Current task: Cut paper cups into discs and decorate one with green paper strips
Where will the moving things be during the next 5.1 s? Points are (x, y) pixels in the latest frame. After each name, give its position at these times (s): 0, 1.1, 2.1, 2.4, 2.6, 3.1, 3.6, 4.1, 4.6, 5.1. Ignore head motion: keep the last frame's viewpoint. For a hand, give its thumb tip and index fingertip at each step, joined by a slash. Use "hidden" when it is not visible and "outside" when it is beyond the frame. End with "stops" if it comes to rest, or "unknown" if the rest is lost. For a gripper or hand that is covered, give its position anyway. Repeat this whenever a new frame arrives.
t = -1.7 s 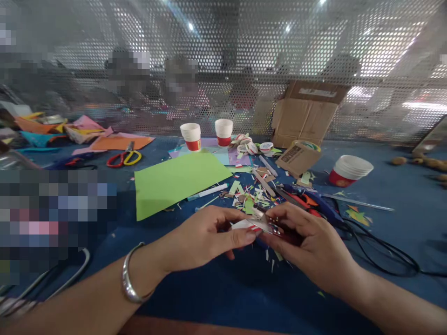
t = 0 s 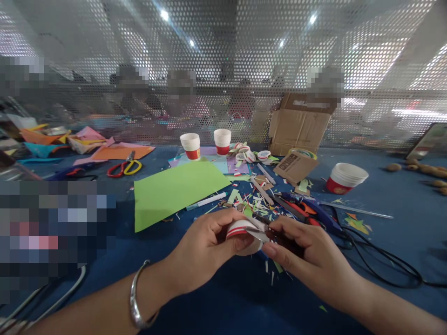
cut-down white paper cup base with red stripes: (244, 235) (246, 246) (246, 251) (248, 252) (247, 257) (248, 258) (247, 264) (246, 263) (246, 259) (244, 248)
red-handled scissors: (272, 236) (278, 246) (275, 243) (276, 243) (275, 245) (274, 248) (275, 251) (273, 250) (273, 246) (278, 245)
left hand: (257, 238)/(258, 237) (260, 250)/(264, 249) (264, 254)/(268, 247) (264, 254)/(268, 248) (265, 259)/(263, 256) (265, 261)/(264, 257) (265, 267)/(261, 265) (266, 266)/(258, 263) (268, 262)/(260, 259) (264, 256)/(256, 253)
right hand: (261, 243)/(270, 250) (265, 255)/(281, 264) (265, 254)/(286, 271) (264, 253)/(290, 269) (263, 259)/(288, 272) (264, 259)/(284, 274) (264, 261)/(289, 279) (261, 262)/(288, 275) (261, 259)/(287, 271) (269, 234)/(279, 249)

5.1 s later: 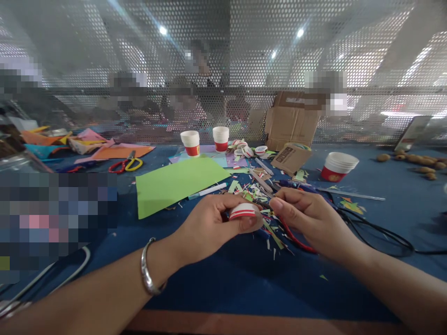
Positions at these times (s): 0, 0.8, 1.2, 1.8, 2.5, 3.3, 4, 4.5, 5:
cut-down white paper cup base with red stripes: (245, 217) (235, 203) (237, 205) (243, 225) (246, 224) (243, 226) (239, 213) (243, 220) (247, 229)
red-handled scissors: (276, 210) (272, 198) (272, 201) (269, 211) (279, 202) (275, 216) (272, 205) (273, 216) (278, 223)
left hand: (263, 219)/(256, 222) (252, 207)/(245, 199) (254, 203)/(248, 203) (260, 223)/(255, 224) (265, 220)/(259, 220) (265, 221)/(254, 225) (254, 207)/(239, 205) (257, 217)/(244, 212) (261, 226)/(242, 220)
right hand: (267, 199)/(278, 217) (263, 204)/(267, 209) (261, 206)/(264, 208) (253, 224)/(258, 220) (262, 219)/(268, 219) (258, 225)/(265, 232) (263, 213)/(266, 214) (261, 227)/(277, 234) (267, 233)/(285, 240)

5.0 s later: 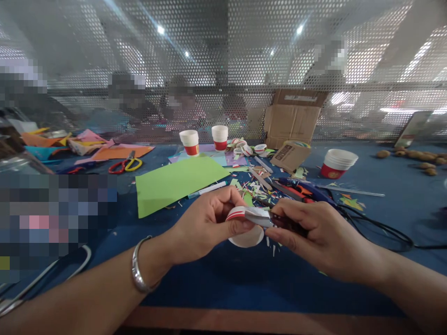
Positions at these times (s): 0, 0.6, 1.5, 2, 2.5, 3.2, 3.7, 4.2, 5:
cut-down white paper cup base with red stripes: (245, 226) (241, 230) (240, 229) (238, 227) (237, 219) (243, 219) (247, 216) (238, 195) (265, 226)
red-handled scissors: (277, 220) (275, 217) (272, 211) (276, 211) (276, 202) (275, 212) (275, 205) (277, 197) (276, 200)
left hand: (259, 222)/(241, 217) (258, 219)/(240, 218) (264, 222)/(257, 225) (257, 211)/(249, 215) (257, 217)/(247, 207) (264, 227)/(253, 207) (267, 239)/(259, 207) (245, 191)/(249, 194) (266, 217)/(273, 219)
right hand: (265, 229)/(284, 237) (265, 225)/(286, 237) (260, 222)/(269, 221) (264, 217)/(270, 223) (260, 213)/(264, 211) (261, 218)/(268, 221) (261, 212)/(266, 217) (265, 202)/(270, 210) (264, 206)/(268, 211)

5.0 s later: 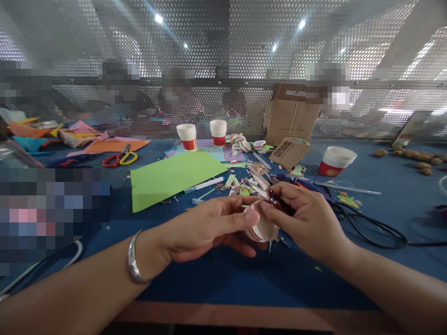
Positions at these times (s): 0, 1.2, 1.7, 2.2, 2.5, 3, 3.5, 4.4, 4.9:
cut-down white paper cup base with red stripes: (261, 222) (236, 193) (238, 197) (238, 200) (238, 200) (235, 192) (237, 195) (248, 206) (249, 226)
red-handled scissors: (273, 196) (265, 200) (264, 206) (268, 208) (266, 210) (263, 207) (261, 210) (272, 207) (271, 214)
left hand: (263, 213)/(270, 215) (246, 214)/(244, 180) (234, 209)/(248, 185) (241, 221)/(253, 184) (241, 218)/(250, 189) (245, 210)/(242, 181) (249, 213)/(244, 184) (257, 218)/(257, 209) (254, 228)/(252, 233)
right hand: (261, 202)/(265, 207) (264, 202)/(264, 221) (260, 205)/(267, 230) (266, 204)/(287, 231) (265, 205)/(286, 232) (263, 207)/(279, 230) (257, 219)/(280, 232) (258, 213)/(257, 206) (261, 220)/(267, 224)

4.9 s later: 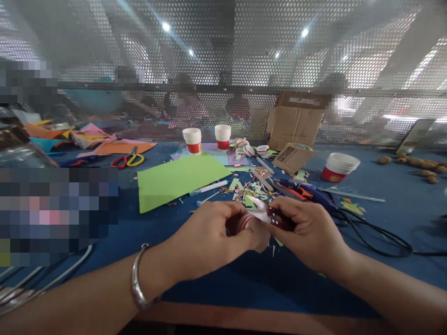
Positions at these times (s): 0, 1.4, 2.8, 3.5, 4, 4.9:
cut-down white paper cup base with red stripes: (254, 229) (246, 208) (247, 210) (233, 202) (237, 215) (233, 207)
red-handled scissors: (275, 218) (276, 208) (278, 210) (271, 208) (271, 213) (271, 213)
left hand: (259, 231)/(256, 235) (256, 207)/(252, 210) (258, 208)/(255, 210) (243, 205)/(240, 206) (240, 213)/(237, 217) (246, 210)/(236, 219)
right hand: (265, 223)/(271, 228) (265, 215)/(272, 222) (267, 218)/(286, 228) (263, 212)/(288, 229) (262, 218)/(289, 236) (264, 218)/(289, 236)

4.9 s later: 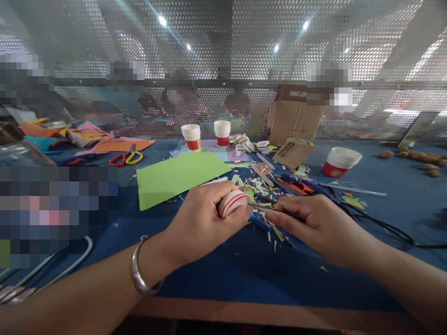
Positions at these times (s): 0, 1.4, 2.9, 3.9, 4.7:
cut-down white paper cup base with red stripes: (234, 203) (236, 202) (250, 227) (246, 203) (250, 213)
red-handled scissors: (272, 208) (276, 203) (279, 205) (278, 205) (282, 213)
left hand: (247, 206)/(237, 215) (254, 201)/(245, 202) (268, 226)/(257, 224) (260, 206)/(241, 205) (265, 217)/(241, 215)
right hand: (265, 213)/(290, 231) (265, 206)/(288, 223) (257, 220)/(267, 220) (265, 214)/(275, 220) (269, 225)/(289, 232)

